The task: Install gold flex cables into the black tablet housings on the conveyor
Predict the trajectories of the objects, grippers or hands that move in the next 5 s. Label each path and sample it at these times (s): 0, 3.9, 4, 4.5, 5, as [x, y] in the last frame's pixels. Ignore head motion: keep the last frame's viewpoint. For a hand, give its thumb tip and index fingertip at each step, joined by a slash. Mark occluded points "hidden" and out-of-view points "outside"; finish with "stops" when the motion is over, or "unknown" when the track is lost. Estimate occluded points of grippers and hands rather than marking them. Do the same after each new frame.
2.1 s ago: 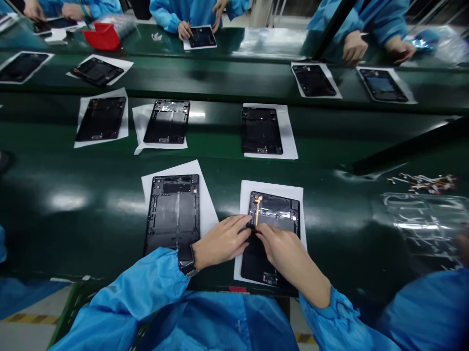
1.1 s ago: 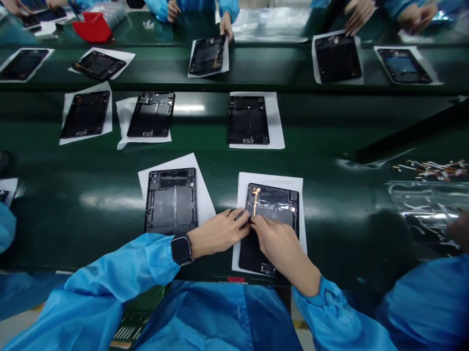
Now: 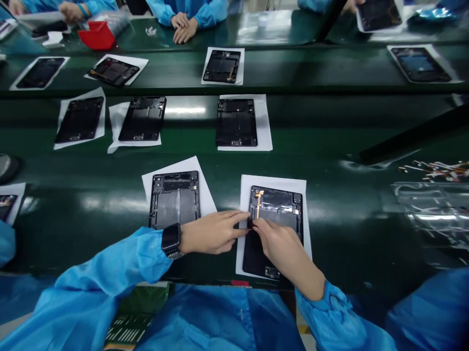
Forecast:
black tablet housing: [143, 119] [343, 193] [293, 212] [277, 228] [268, 220]
gold flex cable: [258, 207] hidden [249, 117] stops
gold flex cable: hidden hidden hidden [372, 211] [386, 270]
white paper sheet: [135, 125] [294, 208] [267, 218] [251, 229] [248, 230]
left hand: [235, 239]/[250, 230] [289, 210]/[287, 188] [262, 223]/[262, 202] [232, 220]/[234, 207] [258, 174]/[261, 173]
right hand: [260, 228]/[255, 230] [352, 186]/[355, 187] [340, 185]/[341, 185] [384, 217]/[383, 210] [344, 264]/[344, 265]

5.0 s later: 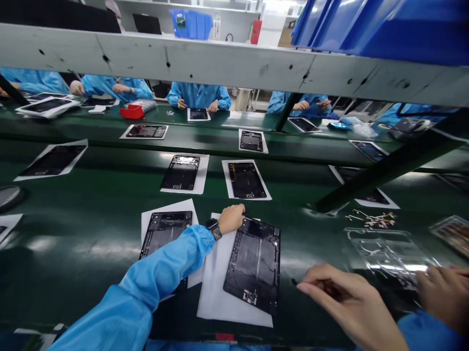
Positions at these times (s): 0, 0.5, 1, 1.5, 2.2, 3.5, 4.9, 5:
gold flex cable: [322, 286] [247, 241] [244, 229] stops
left hand: [243, 217]/[245, 216] [244, 256]/[246, 236] [253, 249]/[243, 234] [240, 236]/[238, 237] [238, 242]/[243, 239] [243, 248]/[245, 246] [240, 258]/[245, 249] [239, 258]/[244, 249]
right hand: [298, 283]/[301, 288] [250, 225]/[250, 227] [248, 218]/[248, 220] [249, 219]/[248, 222] [245, 221]/[249, 217] [247, 222]/[250, 217] [265, 234]/[262, 236] [263, 240]/[264, 244]

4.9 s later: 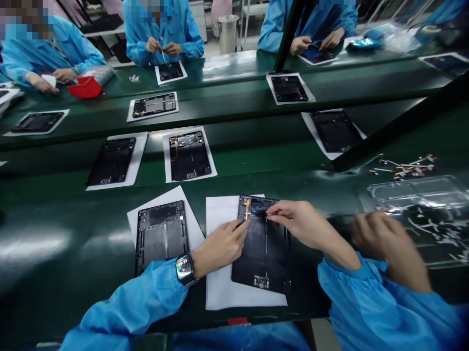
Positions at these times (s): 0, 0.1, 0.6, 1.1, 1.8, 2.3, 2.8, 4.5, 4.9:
black tablet housing: [262, 244] [262, 244] [262, 244] [262, 244] [262, 244] [262, 244] [256, 251] [185, 137] [185, 137]
black tablet housing: [112, 161] [112, 161] [112, 161] [112, 161] [112, 161] [112, 161] [112, 161] hidden [12, 166]
gold flex cable: [247, 211] [246, 215] [216, 231] [195, 230] [192, 230] [188, 244] [178, 305] [165, 127] [165, 127]
white paper sheet: [242, 253] [242, 253] [242, 253] [242, 253] [242, 253] [242, 253] [236, 259] [174, 140] [174, 140]
white paper sheet: [119, 161] [119, 161] [119, 161] [119, 161] [119, 161] [119, 161] [119, 161] hidden [38, 167]
left hand: [244, 244]/[249, 233] [243, 245]/[248, 234] [232, 266]/[239, 250] [233, 266]/[237, 250] [233, 265]/[237, 251] [233, 266]/[238, 251] [243, 216]/[243, 214] unknown
right hand: [271, 216]/[267, 218] [268, 224]/[270, 227] [250, 234]/[246, 239] [241, 233]/[242, 237] [238, 234]/[238, 236] [242, 234]/[244, 237] [267, 241]/[267, 237] unknown

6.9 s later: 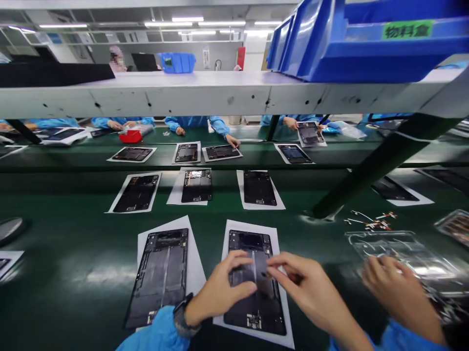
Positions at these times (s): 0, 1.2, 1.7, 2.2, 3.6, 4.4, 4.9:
gold flex cable: [268, 270] [230, 246] [231, 241] [235, 236] [228, 245] [213, 244] [212, 243]
left hand: [250, 286]/[247, 259] [233, 267]/[235, 268] [233, 268]/[237, 266] [234, 269]/[237, 265] [226, 287]/[232, 277] [221, 290]/[228, 278] [220, 289]/[228, 278]
right hand: [271, 267]/[267, 267] [235, 238]/[237, 231] [238, 235]/[239, 231] [239, 233]/[241, 231] [244, 267]/[240, 266] [232, 268]/[231, 268] [232, 268]/[229, 266]

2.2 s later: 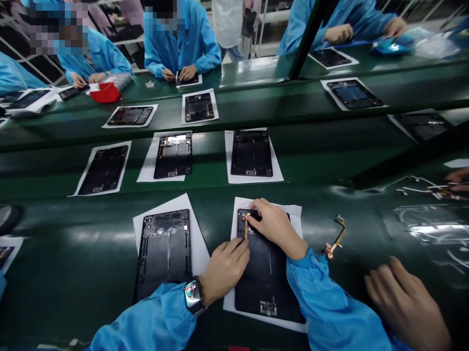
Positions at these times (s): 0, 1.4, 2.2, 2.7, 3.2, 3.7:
gold flex cable: [246, 230] [242, 243] [228, 241] stops
left hand: [245, 257]/[249, 250] [236, 279]/[243, 268] [230, 280]/[238, 267] [229, 279]/[238, 267] [230, 280]/[239, 269] [232, 282]/[240, 269]
right hand: [250, 213]/[252, 211] [258, 258]/[252, 255] [242, 259]/[241, 257] [243, 261]/[239, 256] [243, 256]/[244, 257] [239, 257]/[240, 260]

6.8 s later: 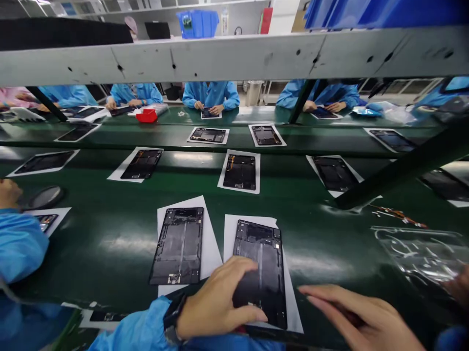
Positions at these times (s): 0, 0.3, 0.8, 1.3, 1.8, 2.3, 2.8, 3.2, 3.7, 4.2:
gold flex cable: hidden [250, 257] [240, 233] [240, 234] [241, 231] [246, 229] [247, 229] [246, 230] [245, 231] [240, 235]
left hand: [266, 322]/[262, 272] [256, 282]/[254, 259] [237, 251]/[241, 247] [240, 253]/[243, 249] [241, 252]/[245, 249] [243, 255]/[246, 252] [243, 255]/[246, 252] [242, 259]/[245, 255] [242, 255]/[247, 248] [237, 271]/[242, 259]
right hand: [314, 301]/[303, 293] [259, 242]/[255, 242] [244, 224]/[243, 225] [244, 228]/[247, 220] [246, 225]/[248, 217] [246, 226]/[248, 217] [247, 225]/[249, 217] [246, 225]/[248, 217] [270, 235]/[265, 233] [253, 257]/[248, 253]

